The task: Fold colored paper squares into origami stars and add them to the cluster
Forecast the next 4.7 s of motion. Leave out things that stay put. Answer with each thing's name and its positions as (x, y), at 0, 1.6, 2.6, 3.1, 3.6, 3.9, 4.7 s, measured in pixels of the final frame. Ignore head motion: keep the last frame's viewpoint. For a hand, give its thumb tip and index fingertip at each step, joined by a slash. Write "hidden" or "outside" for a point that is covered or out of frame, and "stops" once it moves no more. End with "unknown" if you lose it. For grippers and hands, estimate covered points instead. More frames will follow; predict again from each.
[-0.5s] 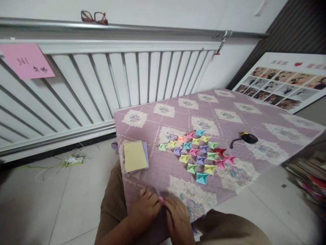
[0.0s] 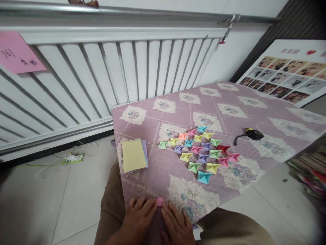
pink origami star: (159, 202) hidden hidden (164, 204) (161, 204) (160, 202) (160, 211)

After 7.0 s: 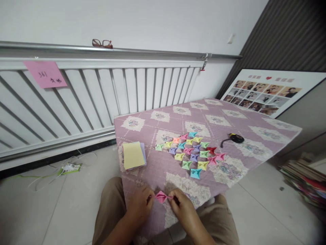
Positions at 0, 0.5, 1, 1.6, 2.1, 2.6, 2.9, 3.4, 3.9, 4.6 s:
pink origami star: (161, 197) (158, 197) (156, 196) (158, 198) (166, 171) (167, 155) (165, 153) stops
left hand: (150, 198)/(154, 200) (151, 197)/(155, 199) (151, 197)/(155, 197) (152, 198)/(155, 198) (156, 174)/(159, 174) (160, 156)/(162, 156) (158, 155)/(160, 154) (158, 155)/(160, 154) (159, 155)/(160, 153) (139, 166)/(141, 159)
right hand: (171, 197)/(170, 201) (164, 197)/(160, 197) (162, 192)/(159, 195) (165, 193)/(161, 193) (180, 182)/(178, 183) (180, 184)/(177, 186) (180, 185)/(177, 186) (179, 186)/(176, 186) stops

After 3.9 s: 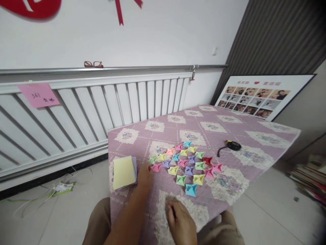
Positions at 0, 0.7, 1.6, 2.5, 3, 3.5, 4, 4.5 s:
yellow paper square: (124, 171) (124, 171) (125, 169) (124, 168) (122, 168) (144, 220) (149, 227) (149, 219)
left hand: (150, 170)/(152, 167) (127, 184)/(130, 176) (125, 184)/(127, 176) (124, 179)/(127, 178) (120, 182)/(124, 180) (141, 244)/outside outside (134, 231)/(139, 228)
right hand: (170, 206)/(168, 207) (168, 205)/(167, 204) (167, 202)/(166, 202) (166, 203)/(167, 202) (167, 204)/(166, 203) (166, 217)/(162, 210) (168, 241)/(158, 232) (160, 229)/(158, 221)

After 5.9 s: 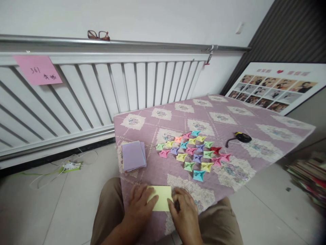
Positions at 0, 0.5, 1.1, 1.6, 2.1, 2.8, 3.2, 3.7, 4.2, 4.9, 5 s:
left hand: (151, 203)/(156, 198) (152, 214)/(157, 210) (147, 212)/(149, 205) (149, 209)/(151, 206) (150, 205)/(151, 204) (149, 207)/(152, 208) (150, 201)/(149, 205) (149, 199)/(148, 203) (148, 199)/(148, 203) (150, 207)/(152, 203) (150, 206)/(152, 203)
right hand: (171, 199)/(173, 201) (162, 221)/(155, 210) (162, 213)/(160, 206) (163, 208)/(161, 207) (162, 212)/(160, 205) (165, 213)/(163, 214) (165, 205)/(166, 211) (166, 206)/(164, 206) (157, 220)/(153, 204) (162, 210)/(158, 205) (162, 208)/(158, 205)

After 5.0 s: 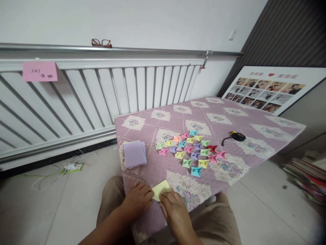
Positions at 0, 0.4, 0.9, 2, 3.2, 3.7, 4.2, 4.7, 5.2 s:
left hand: (152, 200)/(153, 196) (152, 190)/(155, 192) (155, 210)/(159, 199) (161, 207)/(163, 204) (156, 191)/(155, 195) (155, 191)/(155, 195) (159, 197)/(160, 198) (161, 198)/(160, 198) (159, 195)/(159, 196)
right hand: (162, 201)/(159, 198) (163, 197)/(160, 203) (169, 193)/(170, 184) (171, 207)/(166, 202) (170, 197)/(170, 202) (169, 203)/(164, 198) (174, 207)/(168, 202) (174, 205)/(170, 201) (170, 202)/(168, 203)

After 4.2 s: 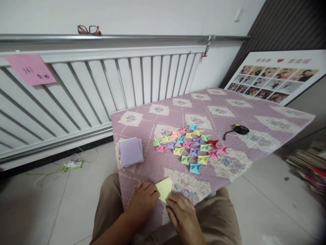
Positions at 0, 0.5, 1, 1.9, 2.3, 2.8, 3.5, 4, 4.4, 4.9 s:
yellow paper square: (164, 189) (164, 189) (164, 190) (152, 197) (152, 196) (152, 196) (154, 199) stops
left hand: (156, 196)/(157, 197) (158, 197)/(157, 197) (155, 195)/(156, 195) (157, 227)/(158, 206) (156, 227)/(157, 206) (156, 226)/(158, 206) (148, 200)/(152, 199) (148, 195)/(148, 192) (147, 193)/(147, 195) (146, 201)/(148, 199)
right hand: (171, 206)/(165, 201) (171, 204)/(167, 200) (167, 201)/(165, 202) (158, 194)/(154, 185) (158, 192)/(154, 188) (159, 192)/(156, 190) (160, 193)/(159, 192) (160, 193)/(160, 193) (162, 192)/(164, 196) (166, 199)/(161, 199)

